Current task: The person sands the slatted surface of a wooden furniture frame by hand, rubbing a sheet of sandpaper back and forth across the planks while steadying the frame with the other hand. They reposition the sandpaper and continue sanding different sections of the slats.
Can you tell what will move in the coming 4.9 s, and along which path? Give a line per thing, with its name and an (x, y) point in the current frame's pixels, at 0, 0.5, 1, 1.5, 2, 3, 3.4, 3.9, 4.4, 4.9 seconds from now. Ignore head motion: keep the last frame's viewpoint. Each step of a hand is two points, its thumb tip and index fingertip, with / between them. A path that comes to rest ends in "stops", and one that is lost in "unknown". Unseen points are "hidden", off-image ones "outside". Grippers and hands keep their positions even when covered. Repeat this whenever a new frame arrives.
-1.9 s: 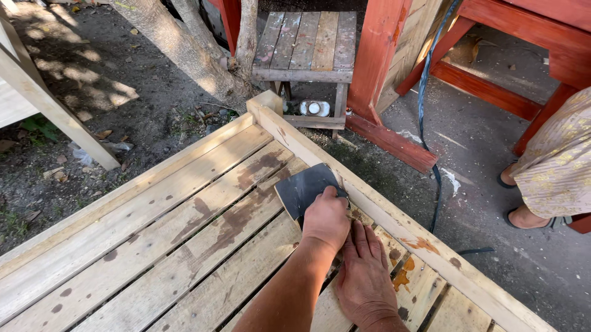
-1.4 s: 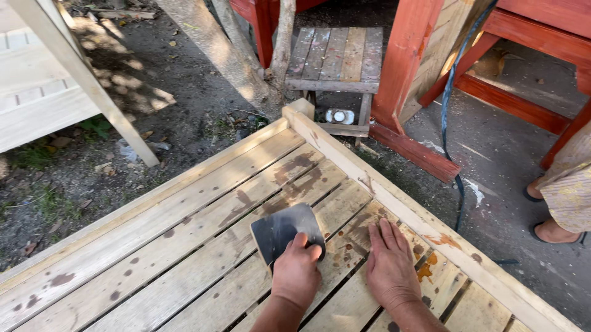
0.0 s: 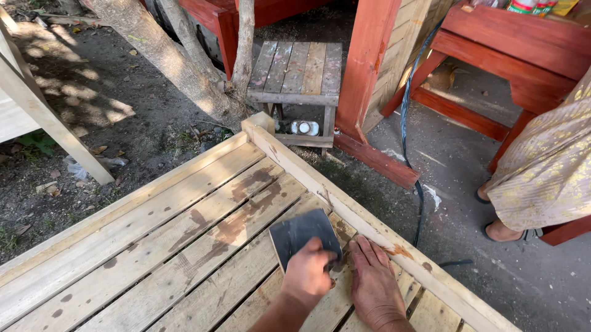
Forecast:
dark gray sandpaper sheet: (304, 239) (304, 225) (320, 229) (316, 230) (246, 297) (296, 247) (287, 305) (335, 249) (289, 286) (315, 293)
left hand: (325, 266)/(334, 256) (325, 253)/(334, 241) (349, 255)/(350, 251) (340, 256)/(345, 251) (262, 323)/(275, 312) (315, 279)/(326, 269) (310, 318)/(318, 313) (364, 268)/(367, 268) (303, 312)/(311, 303) (292, 272)/(294, 263)
right hand: (359, 276)/(354, 241) (365, 276)/(356, 241) (374, 269)/(366, 244) (373, 262)/(368, 241) (373, 264)/(367, 245) (375, 278)/(370, 259) (389, 288)/(382, 261) (370, 302)/(383, 260) (349, 298)/(347, 253) (333, 278)/(319, 268)

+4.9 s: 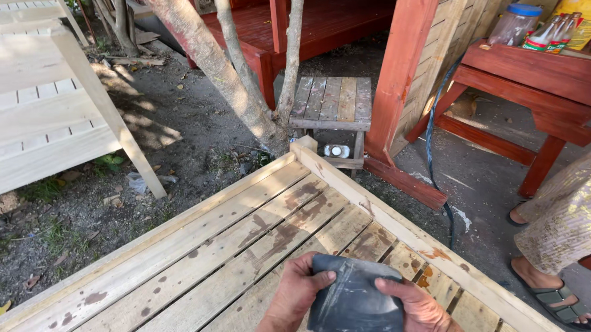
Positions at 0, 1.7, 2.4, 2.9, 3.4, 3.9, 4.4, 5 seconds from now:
dark gray sandpaper sheet: (356, 295) (314, 311) (370, 250) (378, 248) (369, 246) (375, 241) (381, 252) (359, 252)
left hand: (334, 275)/(336, 267) (272, 276)/(255, 248) (271, 275)/(255, 249) (272, 274)/(255, 247) (273, 276)/(255, 248) (275, 275)/(256, 248) (281, 274)/(260, 248) (283, 273)/(262, 247)
right hand: (373, 281)/(358, 274) (304, 309)/(296, 312) (355, 271)/(351, 244) (366, 272)/(357, 240) (355, 272)/(342, 247) (368, 262)/(354, 244) (372, 277)/(359, 249) (344, 273)/(333, 249)

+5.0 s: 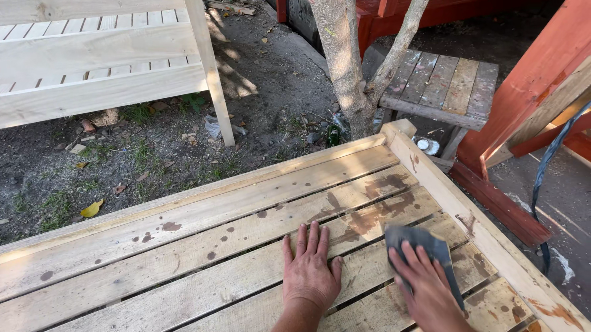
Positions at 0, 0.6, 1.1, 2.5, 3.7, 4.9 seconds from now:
dark gray sandpaper sheet: (421, 262) (401, 255) (389, 274) (374, 274) (352, 273) (419, 251)
left hand: (338, 258)/(321, 225) (338, 258)/(322, 224) (336, 257)/(321, 224) (331, 257)/(322, 227) (283, 247)/(279, 224) (282, 246)/(279, 223)
right hand: (396, 278)/(391, 249) (380, 269)/(374, 245) (363, 295)/(359, 266) (361, 280)/(359, 255) (345, 303)/(326, 273) (392, 266)/(385, 238)

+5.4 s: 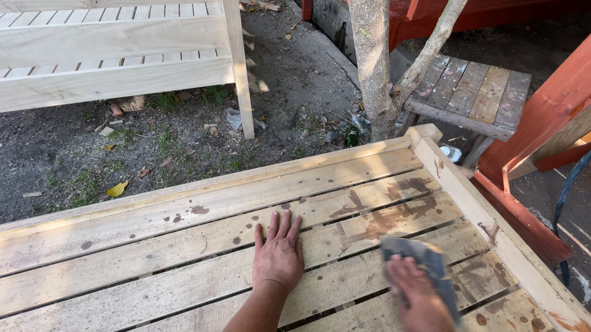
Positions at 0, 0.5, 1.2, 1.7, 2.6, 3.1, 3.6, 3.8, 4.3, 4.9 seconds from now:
dark gray sandpaper sheet: (417, 274) (393, 288) (472, 276) (476, 286) (421, 281) (419, 276) (415, 282) (420, 303) (417, 293) (434, 309)
right hand: (395, 289)/(391, 262) (374, 312)/(366, 278) (431, 280)/(433, 257) (432, 294)/(430, 267) (395, 308)/(391, 274) (397, 304)/(391, 276) (390, 305)/(385, 278) (398, 300)/(384, 299) (389, 293)/(385, 280) (400, 305)/(390, 288)

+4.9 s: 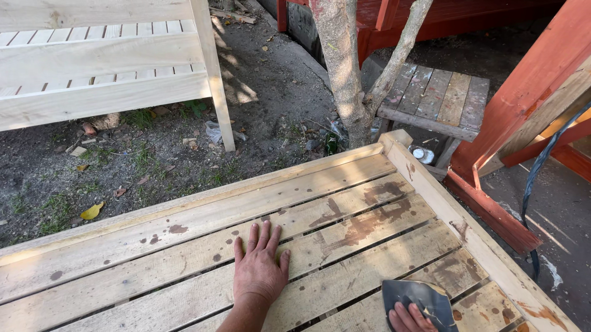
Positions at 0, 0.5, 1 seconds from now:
dark gray sandpaper sheet: (418, 308) (445, 306) (453, 305)
right hand: (387, 307)/(376, 291) (412, 300)/(410, 275) (414, 308)/(408, 279)

